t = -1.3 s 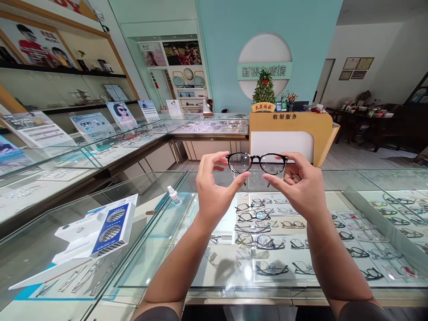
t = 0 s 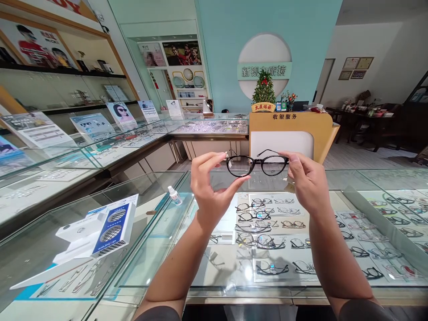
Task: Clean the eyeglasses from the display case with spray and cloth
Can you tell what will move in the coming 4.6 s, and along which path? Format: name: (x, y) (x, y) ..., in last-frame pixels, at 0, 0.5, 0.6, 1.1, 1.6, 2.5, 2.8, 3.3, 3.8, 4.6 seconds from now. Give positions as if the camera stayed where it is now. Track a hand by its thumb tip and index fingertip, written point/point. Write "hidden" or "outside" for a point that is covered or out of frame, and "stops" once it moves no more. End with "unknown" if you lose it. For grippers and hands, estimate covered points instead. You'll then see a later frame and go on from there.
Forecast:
black round-frame eyeglasses: (257, 164) (249, 158) (249, 158) (256, 163) (258, 165) (254, 161) (249, 161) (253, 163) (256, 163) (256, 184)
cream cleaning cloth: (290, 185) (289, 184) (289, 184) (285, 185) (281, 186) (285, 186) (284, 182) (283, 187) (283, 188) (279, 185)
left hand: (249, 177)/(226, 157) (242, 169)/(222, 148) (243, 169)/(223, 148) (250, 175)/(229, 157) (254, 179)/(233, 160) (247, 173)/(226, 152) (242, 172)/(221, 150) (245, 173)/(227, 150) (250, 173)/(233, 152) (251, 191)/(248, 166)
right hand: (290, 155)/(277, 157) (284, 159)/(278, 155) (283, 159)/(277, 154) (284, 153)/(275, 168) (283, 152)/(284, 176) (280, 154)/(285, 175) (281, 158)/(274, 157) (283, 161)/(269, 164) (286, 159)/(269, 162) (259, 185)/(260, 188)

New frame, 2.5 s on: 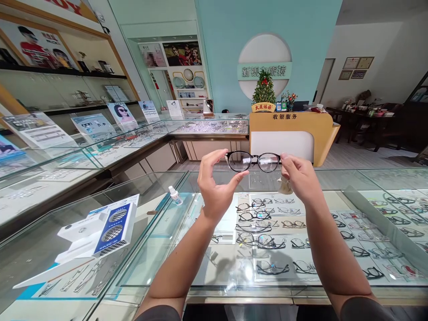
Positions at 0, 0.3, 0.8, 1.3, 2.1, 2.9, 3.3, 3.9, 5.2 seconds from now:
black round-frame eyeglasses: (254, 160) (250, 161) (253, 163) (256, 163) (256, 184) (256, 177) (251, 164) (252, 170) (249, 196)
cream cleaning cloth: (285, 185) (284, 181) (283, 187) (283, 188) (279, 185) (276, 192) (277, 187) (279, 180) (329, 278)
left hand: (248, 173)/(227, 152) (243, 172)/(221, 150) (246, 173)/(227, 150) (250, 173)/(233, 152) (251, 191)/(248, 165) (245, 176)/(237, 158) (255, 172)/(252, 178) (256, 174)/(249, 179) (205, 228)/(210, 224)
right hand: (280, 154)/(286, 175) (281, 158)/(274, 157) (283, 161)/(270, 164) (286, 159)/(269, 162) (260, 184)/(260, 188) (257, 178)/(255, 179) (253, 174)/(255, 171) (261, 177)/(266, 177) (322, 247)/(325, 263)

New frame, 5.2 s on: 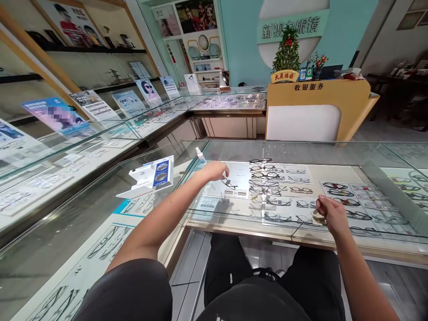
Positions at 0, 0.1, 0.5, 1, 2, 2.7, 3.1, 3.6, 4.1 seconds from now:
thin metal-frame eyeglasses: (228, 182) (228, 183) (230, 181) (266, 116) (260, 103) (257, 97) (261, 101) (250, 93) (262, 104)
cream cleaning cloth: (318, 217) (318, 216) (319, 218) hidden hidden hidden (284, 130) hidden hidden
left hand: (222, 178)/(226, 177) (223, 179)/(227, 179) (224, 179)/(226, 181) (265, 132)/(261, 135) (261, 120)/(262, 125) (258, 120)/(258, 125) (260, 122)/(260, 128) (252, 112)/(251, 117) (261, 123)/(260, 127)
right hand: (318, 195)/(318, 208) (318, 195)/(318, 208) (317, 196)/(318, 211) (278, 146)/(277, 149) (269, 129)/(270, 135) (284, 113)/(284, 114) (269, 121)/(276, 120) (278, 123)/(281, 114) (266, 131)/(268, 125)

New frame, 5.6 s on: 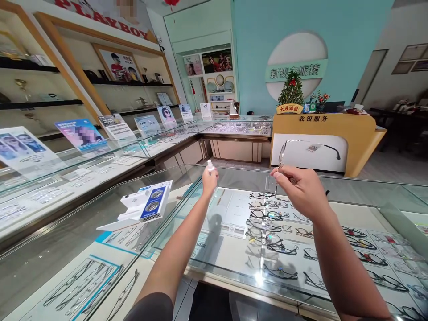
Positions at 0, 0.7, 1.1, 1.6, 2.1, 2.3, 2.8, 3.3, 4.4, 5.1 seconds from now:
thin metal-frame eyeglasses: (281, 162) (267, 169) (259, 171) (271, 167) (272, 164) (270, 162) (270, 163) (270, 162) (282, 156) (278, 159)
small white spray bottle: (211, 169) (241, 165) (247, 168) (250, 171) (238, 168) (236, 167) (235, 174) hidden (233, 167) hidden
cream cleaning cloth: hidden (275, 187) (265, 187) (266, 184) (269, 185) (270, 186) (271, 187) (268, 183) (265, 161) (251, 163)
left hand: (220, 164)/(218, 171) (234, 146)/(244, 177) (252, 155)/(248, 177) (262, 164)/(248, 183) unknown
right hand: (276, 173)/(273, 181) (265, 172)/(261, 183) (258, 174)/(253, 185) (270, 162)/(262, 170) (274, 161)/(263, 168) (275, 161)/(264, 170) (276, 162)/(264, 171) (279, 160)/(267, 168) (286, 155)/(272, 160) (281, 160)/(268, 168)

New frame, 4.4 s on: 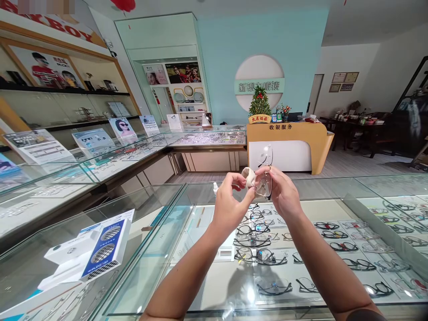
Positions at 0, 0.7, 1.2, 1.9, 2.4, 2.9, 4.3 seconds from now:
thin metal-frame eyeglasses: (265, 170) (262, 174) (250, 178) (248, 178) (246, 179) stops
cream cleaning cloth: (249, 177) (235, 180) (233, 182) (233, 178) (239, 180) stops
left hand: (254, 187)/(245, 183) (235, 173)/(235, 176) (235, 171)/(230, 175) (235, 179)/(237, 164) (236, 170)/(244, 179) (248, 179)/(244, 180) (234, 170)/(241, 176)
right hand: (269, 169)/(256, 175) (265, 175)/(254, 184) (253, 185)/(245, 198) (253, 184)/(246, 197) (248, 190)/(243, 203) (248, 189)/(244, 202) (252, 186)/(247, 200)

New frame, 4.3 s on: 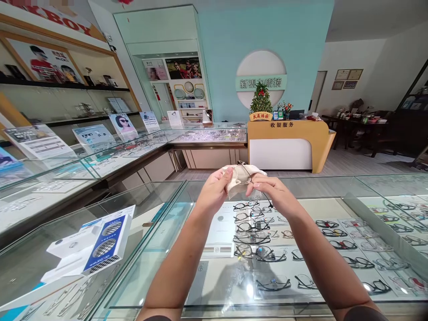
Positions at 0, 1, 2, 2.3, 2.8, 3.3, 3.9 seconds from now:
thin metal-frame eyeglasses: (245, 177) (249, 170) (254, 170) (253, 172) (273, 172) (257, 224) (271, 302)
cream cleaning cloth: (242, 177) (250, 193) (249, 188) (248, 189) (246, 199) (176, 240) (167, 280)
left hand: (235, 167)/(242, 174) (251, 177)/(256, 187) (257, 180)/(256, 176) (245, 175)/(253, 177) (224, 173)/(233, 183) (180, 209)/(179, 213) (266, 314)/(249, 270)
right hand: (253, 183)/(247, 198) (251, 177)/(237, 176) (256, 172)/(241, 171) (250, 178)/(235, 184) (276, 169)/(260, 168) (271, 224)/(260, 244) outside

